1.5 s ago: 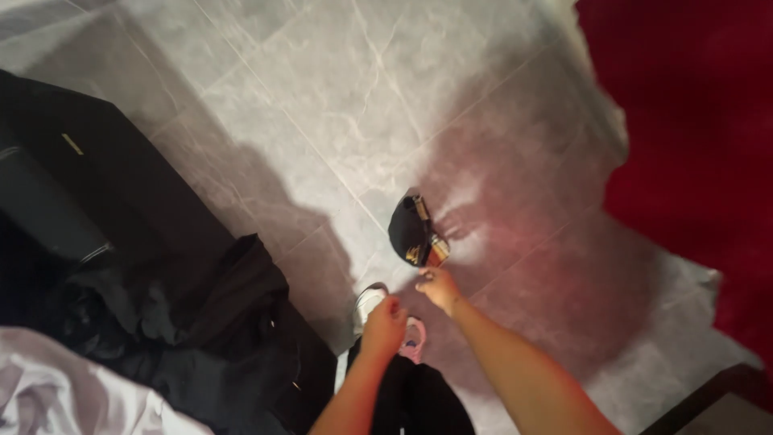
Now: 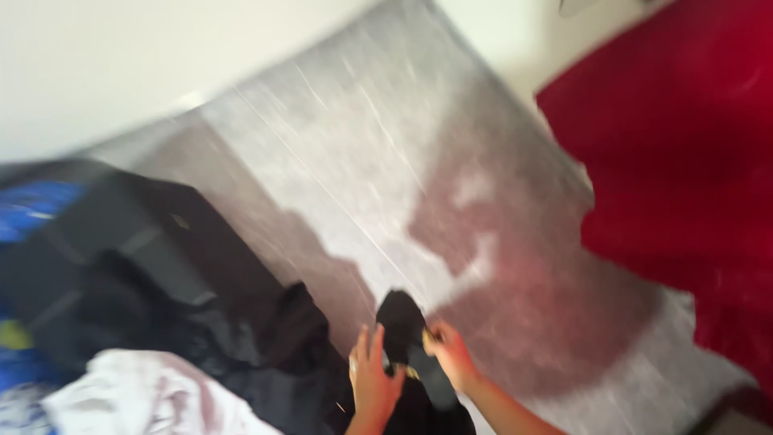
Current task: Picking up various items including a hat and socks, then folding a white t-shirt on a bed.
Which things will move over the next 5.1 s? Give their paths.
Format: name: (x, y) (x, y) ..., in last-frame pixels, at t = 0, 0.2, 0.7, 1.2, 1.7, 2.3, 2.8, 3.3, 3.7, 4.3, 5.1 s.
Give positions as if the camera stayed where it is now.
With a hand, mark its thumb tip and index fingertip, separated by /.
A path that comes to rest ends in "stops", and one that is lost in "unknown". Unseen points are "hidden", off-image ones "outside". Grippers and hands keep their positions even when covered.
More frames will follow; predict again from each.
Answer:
black cap with gold logo: (405, 338) (407, 371) outside outside outside outside outside outside outside outside outside
left hand: (401, 360)/(375, 324) (394, 383)/(373, 351) outside outside outside outside outside outside outside outside outside
right hand: (428, 349)/(429, 342) (442, 386)/(431, 361) outside outside outside outside outside outside outside outside outside

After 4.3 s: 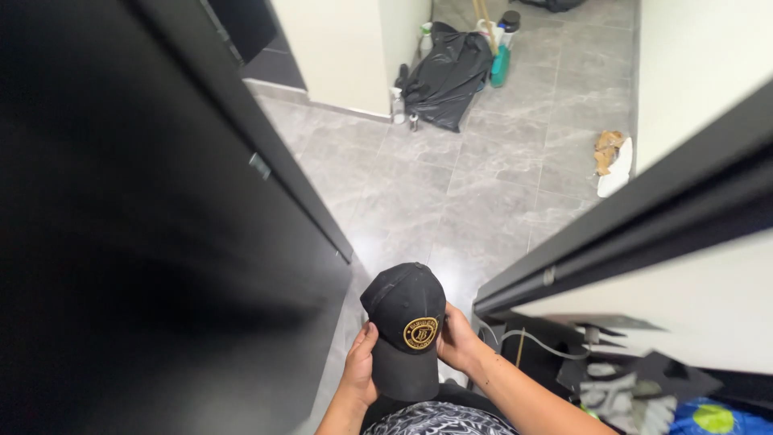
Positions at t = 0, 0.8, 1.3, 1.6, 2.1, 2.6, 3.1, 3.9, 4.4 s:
black cap with gold logo: (405, 329) (467, 119) (563, 77) (659, 56) (763, 78) outside outside outside outside
left hand: (375, 324)/(388, 312) (464, 101)/(469, 100) (570, 54)/(571, 55) (654, 52)/(656, 52) (766, 74)/outside outside outside outside outside
right hand: (436, 298)/(414, 305) (490, 125)/(477, 122) (588, 94)/(571, 96) (681, 118)/(683, 122) outside outside outside outside outside

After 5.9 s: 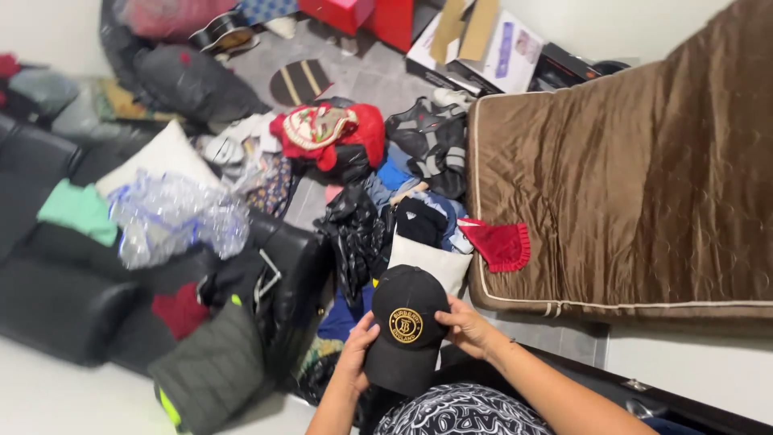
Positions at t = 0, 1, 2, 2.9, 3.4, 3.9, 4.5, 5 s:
black cap with gold logo: (406, 326) (485, 162) outside outside outside outside hidden hidden
left hand: (379, 326)/(383, 307) (456, 161)/(462, 161) outside outside outside outside (446, 52)/(438, 72) (513, 110)/(514, 129)
right hand: (436, 314)/(424, 296) (517, 168)/(504, 161) outside outside outside outside (397, 46)/(393, 54) (434, 101)/(429, 113)

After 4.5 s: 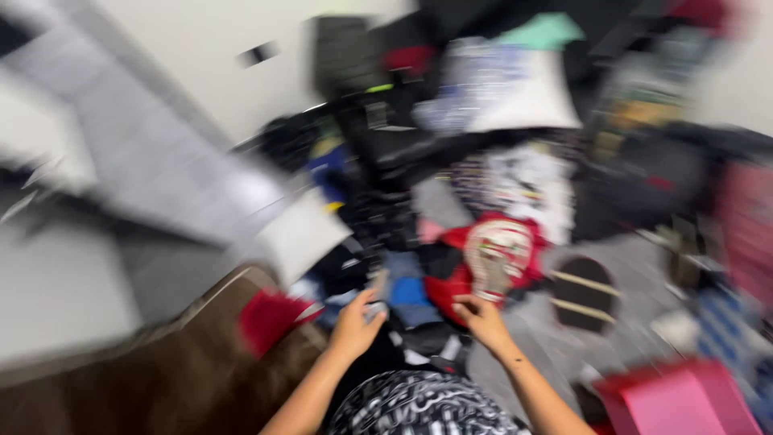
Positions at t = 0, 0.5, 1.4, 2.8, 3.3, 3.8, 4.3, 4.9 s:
left hand: (382, 317)/(372, 293) (269, 318)/(256, 303) (148, 142)/(142, 138) outside outside outside outside outside
right hand: (456, 308)/(454, 302) (351, 268)/(350, 261) (172, 133)/(172, 133) (21, 12)/(30, 15) outside outside outside outside

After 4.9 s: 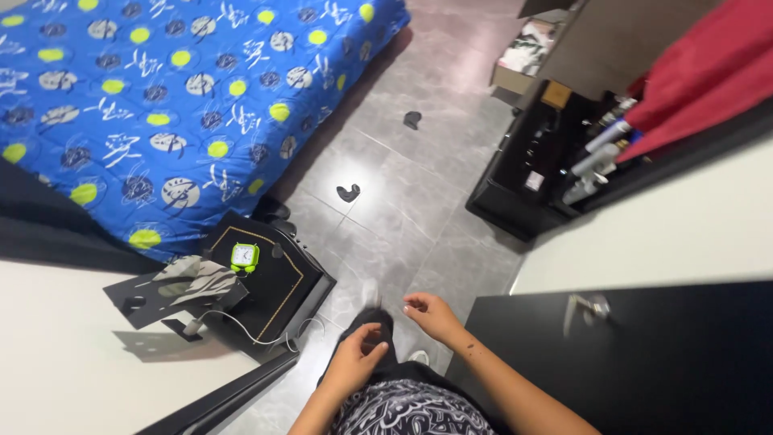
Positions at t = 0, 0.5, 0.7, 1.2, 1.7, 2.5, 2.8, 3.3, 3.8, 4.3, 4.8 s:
dark gray sock: (348, 195) (348, 195) (348, 195) (348, 195) (348, 195) (368, 151) (367, 91) (381, 5) outside outside outside
dark gray sock: (412, 120) (412, 120) (412, 120) (412, 120) (412, 120) (388, 117) (382, 54) outside outside outside outside
left hand: (386, 347)/(381, 327) (393, 194)/(389, 188) (390, 167)/(386, 165) (366, 148)/(361, 154) (361, 203)/(357, 206) (367, 151)/(362, 150) (368, 87)/(367, 89) outside/(382, 4) outside outside outside
right hand: (405, 309)/(405, 300) (406, 197)/(407, 195) (407, 162)/(408, 161) (417, 121)/(417, 125) (419, 138)/(420, 142) (397, 130)/(397, 132) (390, 69)/(384, 76) (398, 10)/(393, 14) outside outside outside

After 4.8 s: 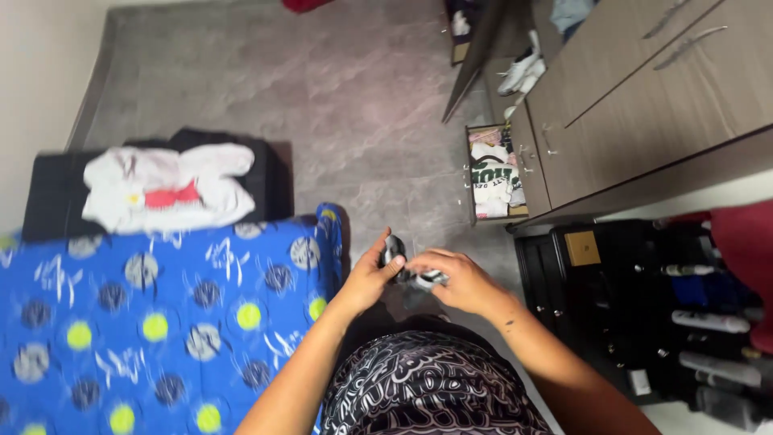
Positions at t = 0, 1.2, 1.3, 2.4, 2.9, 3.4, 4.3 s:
dark gray sock: (401, 263) (389, 249) (396, 252) (446, 220) (409, 214) (435, 191) (485, 110)
dark gray sock: (419, 277) (394, 250) (402, 253) (455, 214) (415, 209) (442, 188) (491, 104)
left hand: (398, 256)/(392, 231) (383, 243)/(398, 234) (386, 246)/(400, 240) (433, 231)/(436, 216) (393, 210)/(390, 215) (430, 195)/(428, 199) (473, 138)/(470, 114)
right hand: (433, 287)/(411, 271) (415, 244)/(432, 247) (418, 246)/(438, 247) (457, 207)/(476, 213) (411, 234)/(417, 221) (444, 207)/(440, 208) (484, 128)/(489, 128)

